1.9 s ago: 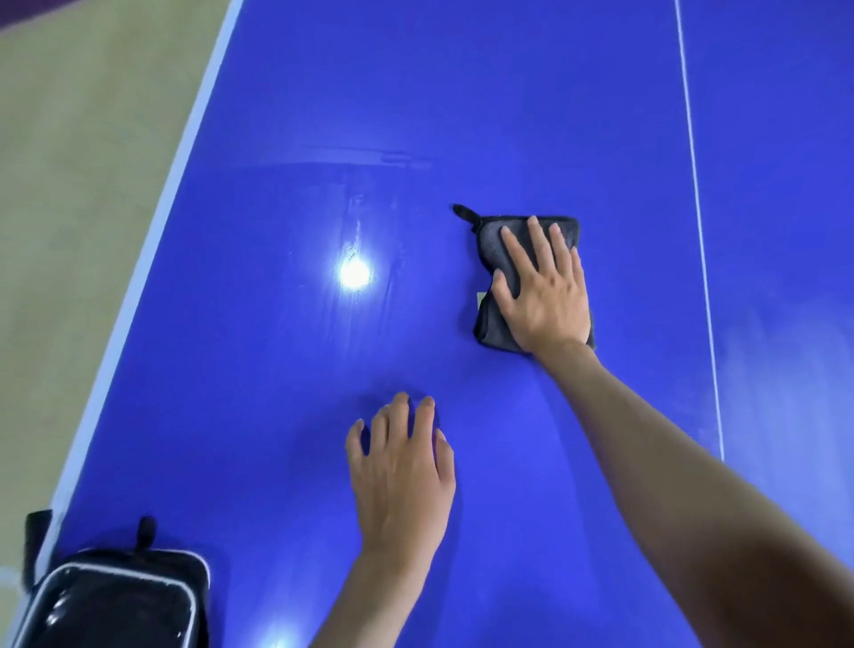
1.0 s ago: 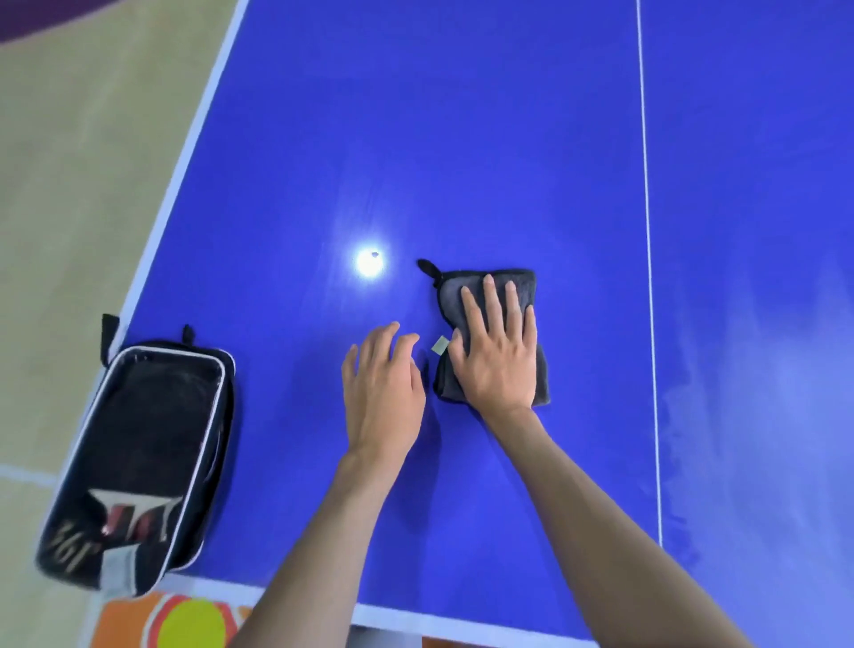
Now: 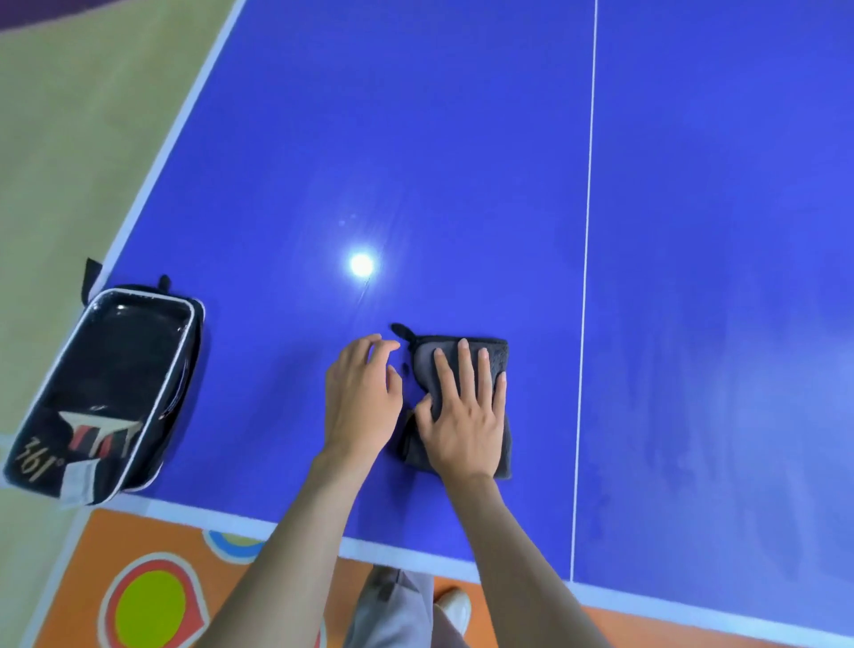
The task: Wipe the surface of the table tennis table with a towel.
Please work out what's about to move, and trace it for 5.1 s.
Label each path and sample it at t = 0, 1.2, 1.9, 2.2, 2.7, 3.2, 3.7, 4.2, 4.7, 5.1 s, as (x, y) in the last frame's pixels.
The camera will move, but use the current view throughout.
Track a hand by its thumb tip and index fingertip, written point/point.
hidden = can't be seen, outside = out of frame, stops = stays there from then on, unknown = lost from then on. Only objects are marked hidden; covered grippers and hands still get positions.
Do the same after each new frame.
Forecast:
dark gray folded towel: (456, 405) (516, 131) (502, 382) (504, 505) (534, 513) (549, 322) (556, 165) (564, 127) (548, 246) (540, 412)
left hand: (384, 373)/(391, 350) (435, 239)/(428, 228) (443, 371)/(449, 335) (446, 450)/(453, 414) (464, 445)/(471, 412) (470, 306)/(479, 277) (464, 223)/(474, 198) (458, 228)/(469, 203) (439, 281)/(454, 259) (420, 394)/(452, 374)
right hand: (435, 397)/(446, 355) (498, 119)/(507, 94) (475, 372)/(490, 335) (478, 488)/(494, 445) (498, 495)/(524, 446) (519, 308)/(540, 270) (533, 154)/(546, 126) (547, 118)/(553, 93) (533, 242)/(536, 212) (527, 412)/(524, 371)

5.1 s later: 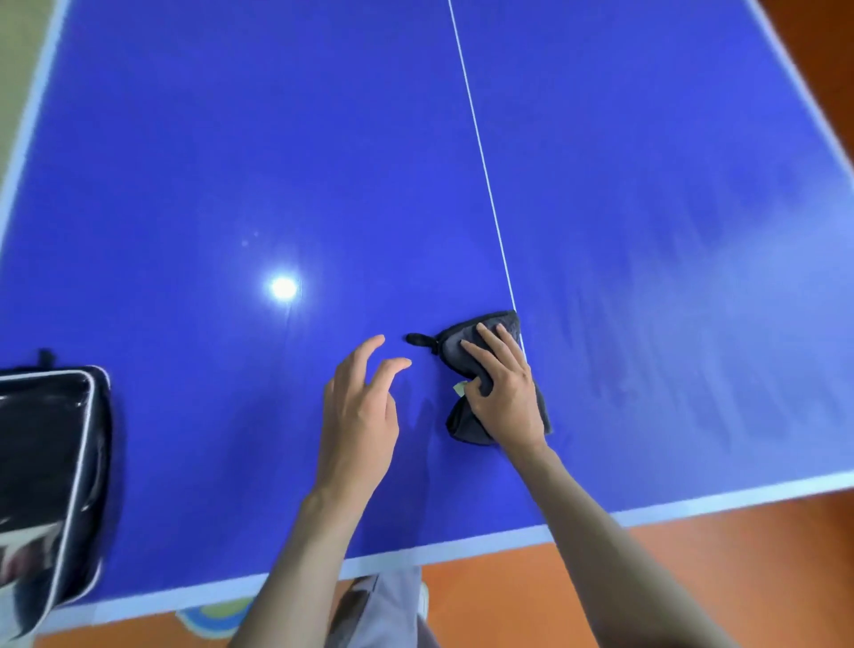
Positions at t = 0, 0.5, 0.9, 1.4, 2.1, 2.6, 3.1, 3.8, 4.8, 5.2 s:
dark gray folded towel: (492, 379) (518, 585) outside outside outside outside outside outside (264, 53) (363, 72)
left hand: (373, 395)/(400, 367) (369, 573)/(407, 546) outside outside outside outside outside outside outside outside
right hand: (480, 383)/(468, 345) (505, 587)/(490, 538) outside outside outside outside outside (11, 40)/outside (273, 57)/(305, 39) (373, 60)/(404, 60)

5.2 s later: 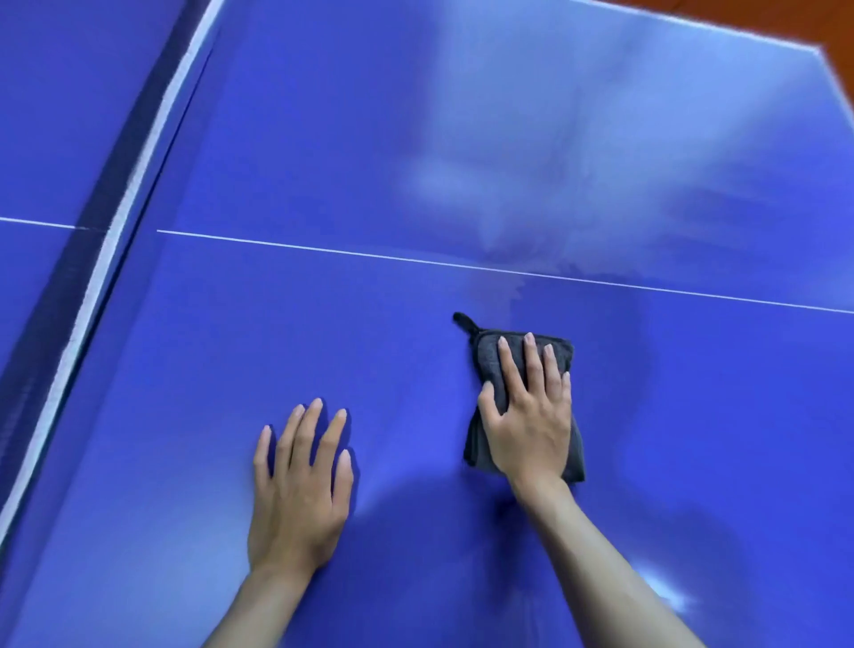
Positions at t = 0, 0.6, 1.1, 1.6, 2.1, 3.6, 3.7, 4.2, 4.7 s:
dark gray folded towel: (524, 405) (517, 320) (476, 494) (452, 488) (462, 301) (403, 313) (402, 299) (360, 399) (290, 603)
left hand: (337, 456)/(330, 415) (339, 456)/(328, 415) (340, 458)/(326, 417) (330, 454)/(319, 416) (338, 455)/(328, 410) (239, 442)/(228, 394) (239, 439)/(228, 392) (240, 439)/(227, 390) (182, 434)/(181, 394)
right hand: (493, 386)/(508, 344) (486, 304)/(497, 267) (443, 482)/(457, 430) (420, 471)/(433, 421) (430, 288)/(442, 251) (371, 297)/(386, 260) (371, 285)/(386, 248) (327, 389)/(340, 345) (252, 593)/(262, 523)

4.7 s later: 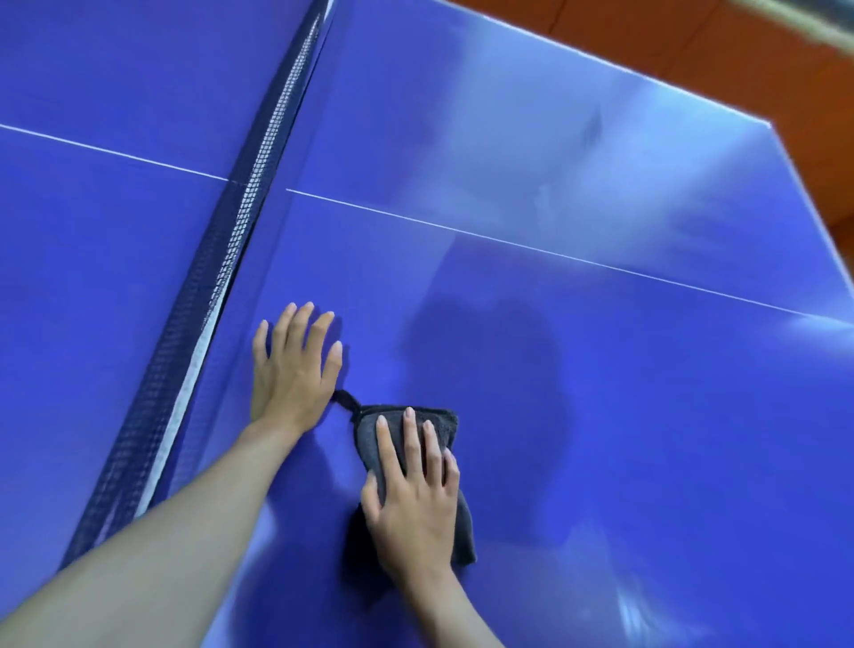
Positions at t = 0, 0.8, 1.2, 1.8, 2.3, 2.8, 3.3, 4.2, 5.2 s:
dark gray folded towel: (412, 486) (442, 262) (420, 296) (322, 491) (362, 364) (396, 243) (325, 355) (324, 267) (295, 258)
left hand: (331, 345)/(320, 318) (330, 345)/(317, 305) (330, 345)/(318, 308) (218, 329)/(227, 282) (193, 347)/(203, 311) (196, 349)/(205, 311) (189, 346)/(200, 312) (186, 353)/(194, 311) (189, 354)/(196, 311)
right hand: (378, 480)/(387, 424) (418, 247)/(428, 219) (395, 283)/(405, 252) (293, 476)/(307, 422) (335, 348)/(347, 307) (367, 230)/(380, 201) (294, 347)/(306, 306) (294, 251)/(310, 219) (261, 249)/(271, 212)

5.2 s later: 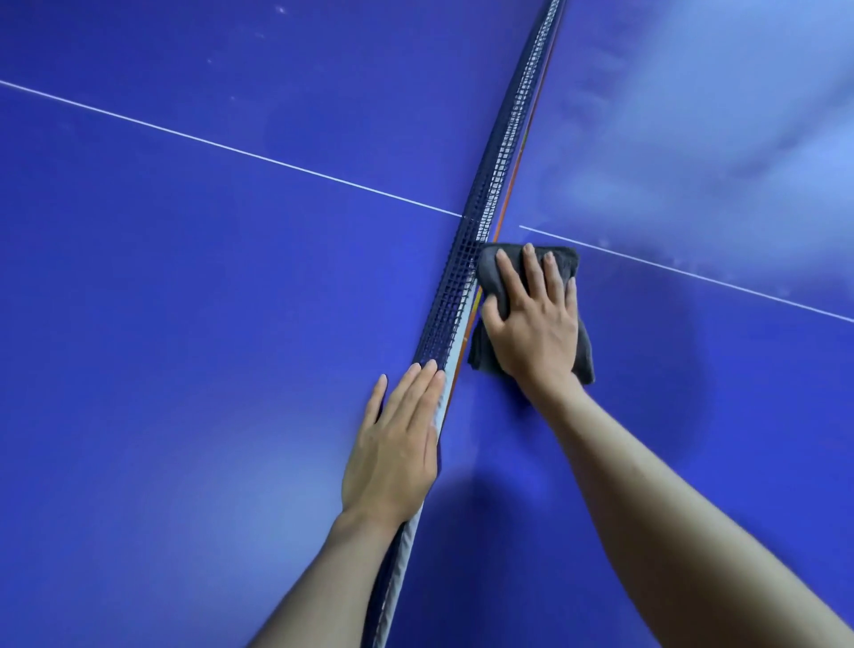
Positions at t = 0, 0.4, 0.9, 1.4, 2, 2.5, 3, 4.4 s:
dark gray folded towel: (531, 313) (531, 261) (505, 398) (463, 561) outside outside (555, 605) outside
left hand: (423, 419)/(433, 371) (423, 415)/(433, 371) (421, 416)/(435, 370) (372, 530)/(383, 472) outside outside outside outside
right hand: (496, 300)/(507, 255) (497, 252)/(508, 211) (466, 383)/(482, 337) (422, 551)/(439, 486) outside outside (517, 584)/(535, 524) outside

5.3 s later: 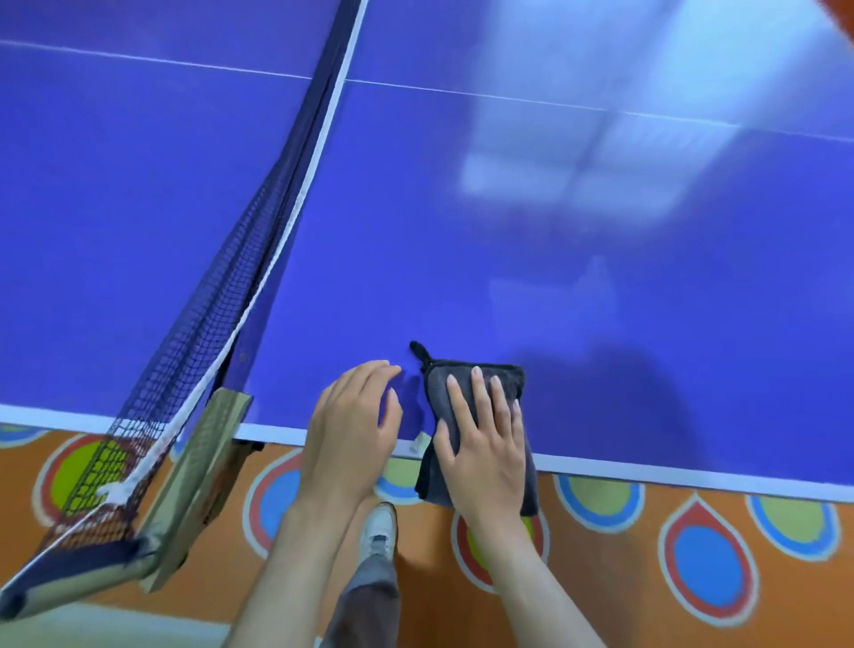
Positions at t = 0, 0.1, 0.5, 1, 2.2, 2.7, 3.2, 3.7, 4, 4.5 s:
dark gray folded towel: (476, 437) (482, 452) (510, 343) (522, 267) (592, 315) (594, 243) (617, 365) (651, 473) (633, 415) (493, 436)
left hand: (388, 396)/(394, 371) (397, 403)/(403, 378) (422, 364)/(431, 330) (440, 333)/(451, 311) (495, 365)/(512, 334) (503, 330)/(520, 302) (506, 408)/(522, 378) (531, 451)/(546, 417) (505, 445)/(520, 411) (453, 409)/(466, 384)
right hand: (449, 422)/(461, 380) (456, 441)/(469, 397) (481, 327)/(496, 293) (496, 251)/(508, 223) (564, 296)/(578, 268) (572, 230)/(578, 205) (596, 350)/(598, 321) (626, 456)/(632, 419) (595, 387)/(606, 357) (463, 415)/(466, 381)

